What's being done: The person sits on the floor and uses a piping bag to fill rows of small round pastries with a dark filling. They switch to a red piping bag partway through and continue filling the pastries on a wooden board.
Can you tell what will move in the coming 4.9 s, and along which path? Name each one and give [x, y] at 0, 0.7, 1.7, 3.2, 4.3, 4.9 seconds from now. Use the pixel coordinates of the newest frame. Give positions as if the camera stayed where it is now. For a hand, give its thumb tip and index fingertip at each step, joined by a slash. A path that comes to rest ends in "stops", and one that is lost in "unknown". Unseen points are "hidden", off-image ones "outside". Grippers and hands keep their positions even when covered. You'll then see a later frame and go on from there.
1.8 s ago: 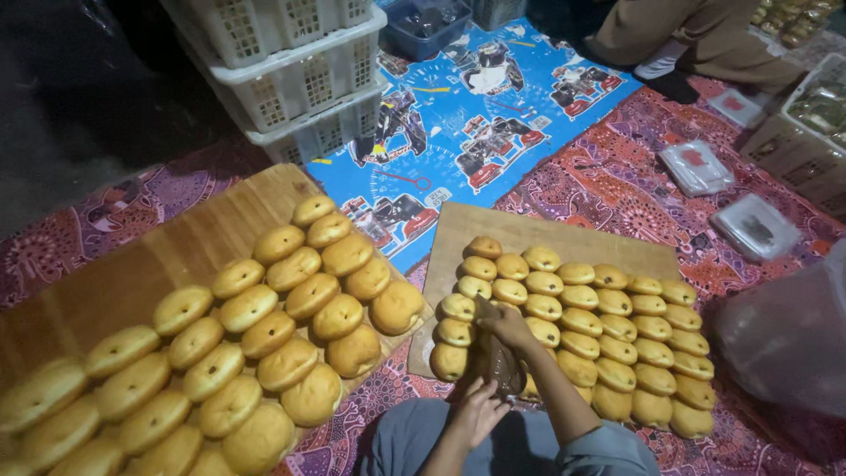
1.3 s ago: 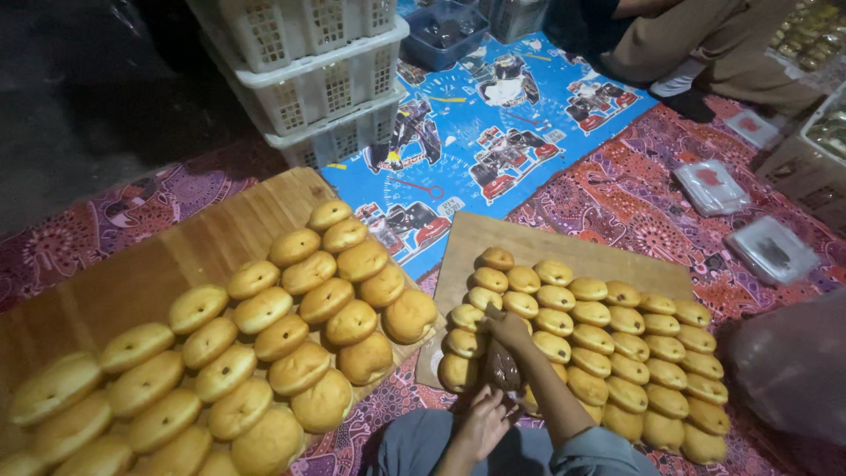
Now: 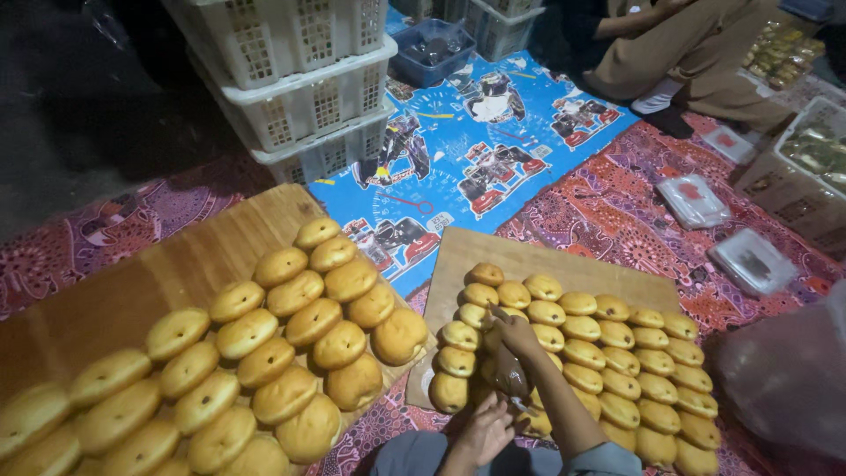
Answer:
brown chocolate piping bag: [509, 370] [505, 359] [519, 341] [517, 328] [399, 451] [389, 445]
left hand: [504, 402]/[507, 390] [506, 394]/[513, 377] [510, 368]/[507, 366] [514, 360]/[518, 351] [405, 462]/[394, 439] [400, 458]/[383, 425]
right hand: [492, 317]/[499, 325] [490, 312]/[488, 308] [505, 292]/[503, 289] [504, 284]/[501, 281] [400, 439]/[402, 410] [399, 419]/[394, 409]

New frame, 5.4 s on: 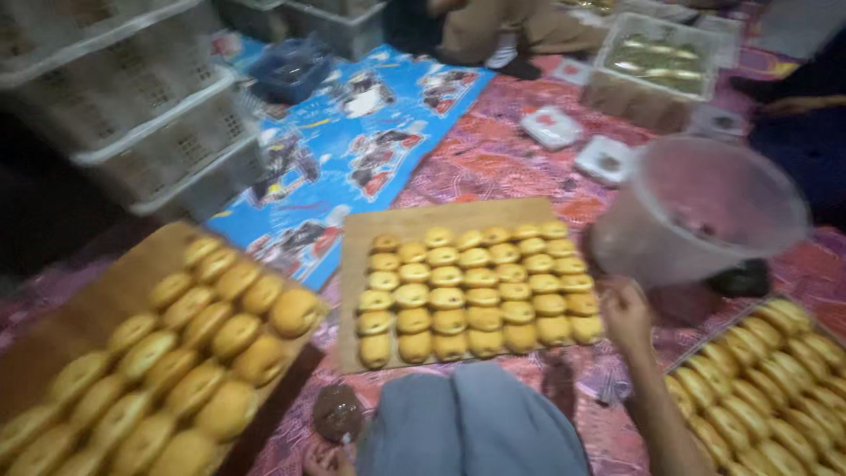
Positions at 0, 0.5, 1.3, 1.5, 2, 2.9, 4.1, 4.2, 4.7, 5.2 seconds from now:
red jam piping bag: hidden [682, 252] [682, 252] [667, 272] [792, 351] outside outside outside outside outside
translucent plastic bucket: [687, 214] [730, 230] [721, 293] [718, 287] [715, 221] [690, 228] stops
left hand: [342, 425]/[323, 414] [556, 324]/[548, 311] [620, 317]/[591, 284] [621, 313]/[591, 282] [648, 241]/[634, 234] outside outside outside [473, 470]/outside outside
right hand: [608, 296]/[605, 288] [691, 317]/[693, 302] [646, 315]/[645, 317] [651, 307]/[654, 306] [811, 376]/[793, 358] [579, 426]/[571, 427] outside outside outside outside/[609, 469]

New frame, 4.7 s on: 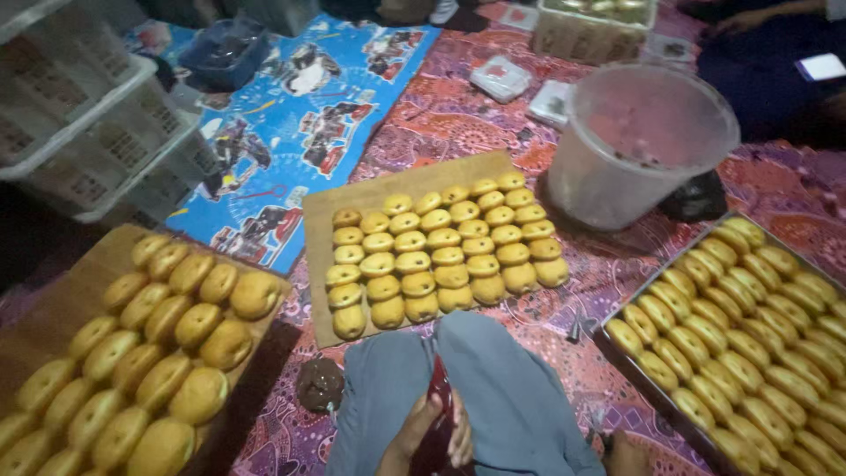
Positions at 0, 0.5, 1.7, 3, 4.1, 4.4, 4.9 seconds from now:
red jam piping bag: [438, 426] [438, 445] [465, 468] [469, 474] [476, 471] [480, 468] [506, 425]
black-handled scissors: [599, 434] [573, 394] [570, 439] [559, 448] [590, 390] [596, 416] [619, 412]
left hand: [432, 394]/[455, 415] [428, 423]/[459, 448] [474, 460]/[496, 444] [479, 467]/[495, 469] [484, 471]/[499, 472] outside/[501, 470] [514, 391]/[512, 378]
right hand: [601, 440]/[607, 427] [568, 405]/[580, 386] [611, 467]/[580, 422] outside/[560, 446] [593, 401]/[592, 390] [582, 431]/[589, 422] [529, 443]/[506, 402]

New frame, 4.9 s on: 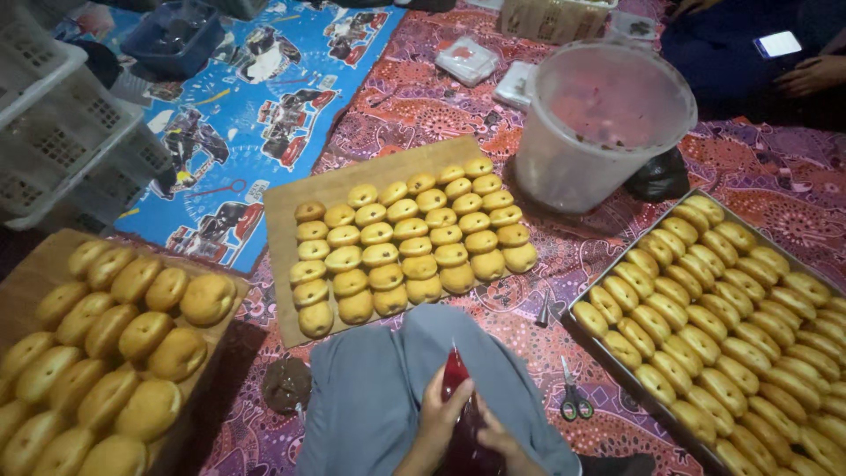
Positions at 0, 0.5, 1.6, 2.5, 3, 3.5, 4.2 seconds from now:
red jam piping bag: [465, 416] [501, 327] [500, 320] [506, 325] [513, 330] [509, 296] [505, 295]
left hand: [470, 383]/[469, 369] [510, 312]/[495, 295] [521, 321]/[505, 311] [517, 314]/[506, 309] [520, 317]/[513, 308] [506, 292]/[507, 281] [501, 286]/[507, 279]
right hand: [487, 433]/[467, 392] [503, 329]/[503, 301] [479, 296]/[481, 298] [480, 287]/[478, 288] [484, 294]/[488, 299] [487, 255]/[493, 250] [482, 258]/[490, 258]

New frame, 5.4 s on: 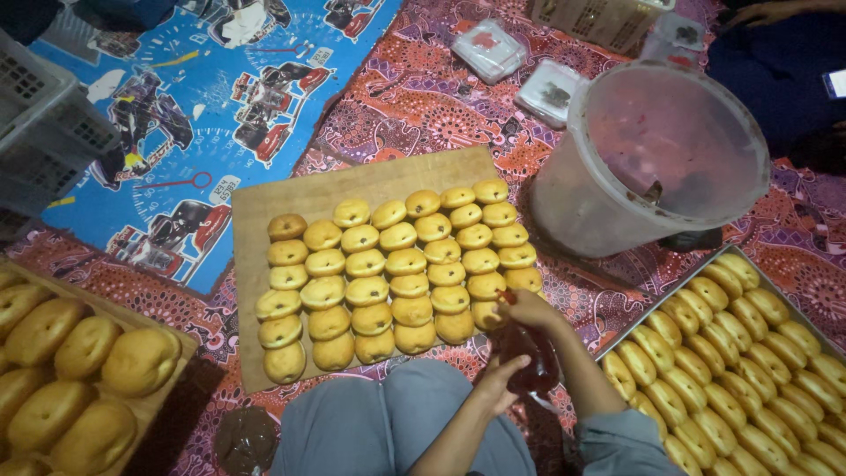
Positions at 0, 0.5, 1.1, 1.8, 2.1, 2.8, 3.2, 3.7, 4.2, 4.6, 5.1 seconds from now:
red jam piping bag: [525, 354] [526, 334] [532, 312] [529, 308] [529, 307] [526, 285] [522, 287] [517, 285] [525, 290] [524, 267] [518, 258]
left hand: [526, 358]/[525, 338] [521, 342]/[521, 322] [522, 334]/[522, 323] [523, 331]/[517, 329] [524, 333]/[521, 324] [517, 318]/[508, 314] [515, 315]/[511, 320] [512, 312]/[503, 321] [511, 314]/[506, 319] [504, 305]/[509, 288] [493, 287]/[491, 281]
right hand: [496, 309]/[499, 306] [494, 285]/[499, 272] [497, 284]/[507, 284] [490, 272]/[504, 272] [496, 284]/[507, 280] [492, 253]/[496, 248] [489, 255]/[495, 252] [489, 252]/[498, 252] [490, 254]/[496, 251] [492, 239]/[498, 224] [490, 225]/[481, 221]

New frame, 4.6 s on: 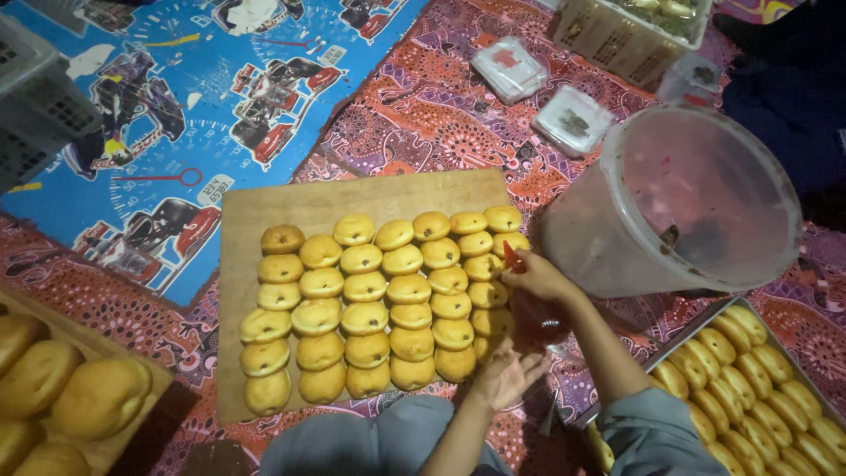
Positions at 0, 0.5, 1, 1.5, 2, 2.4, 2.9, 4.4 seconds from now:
red jam piping bag: [534, 312] [524, 297] [515, 294] [514, 294] [520, 296] [520, 284] [513, 280] [503, 320]
left hand: [513, 355]/[517, 335] [501, 333]/[497, 324] [501, 329]/[492, 328] [500, 326]/[499, 317] [500, 331]/[500, 322] [496, 326]/[496, 293] [493, 321]/[489, 290] [464, 339]/[482, 329]
right hand: [501, 278]/[506, 260] [497, 259]/[487, 253] [484, 252]/[494, 254] [483, 248]/[496, 254] [491, 257]/[483, 251] [494, 245]/[488, 240] [488, 240]/[486, 242] [494, 265]/[494, 268]

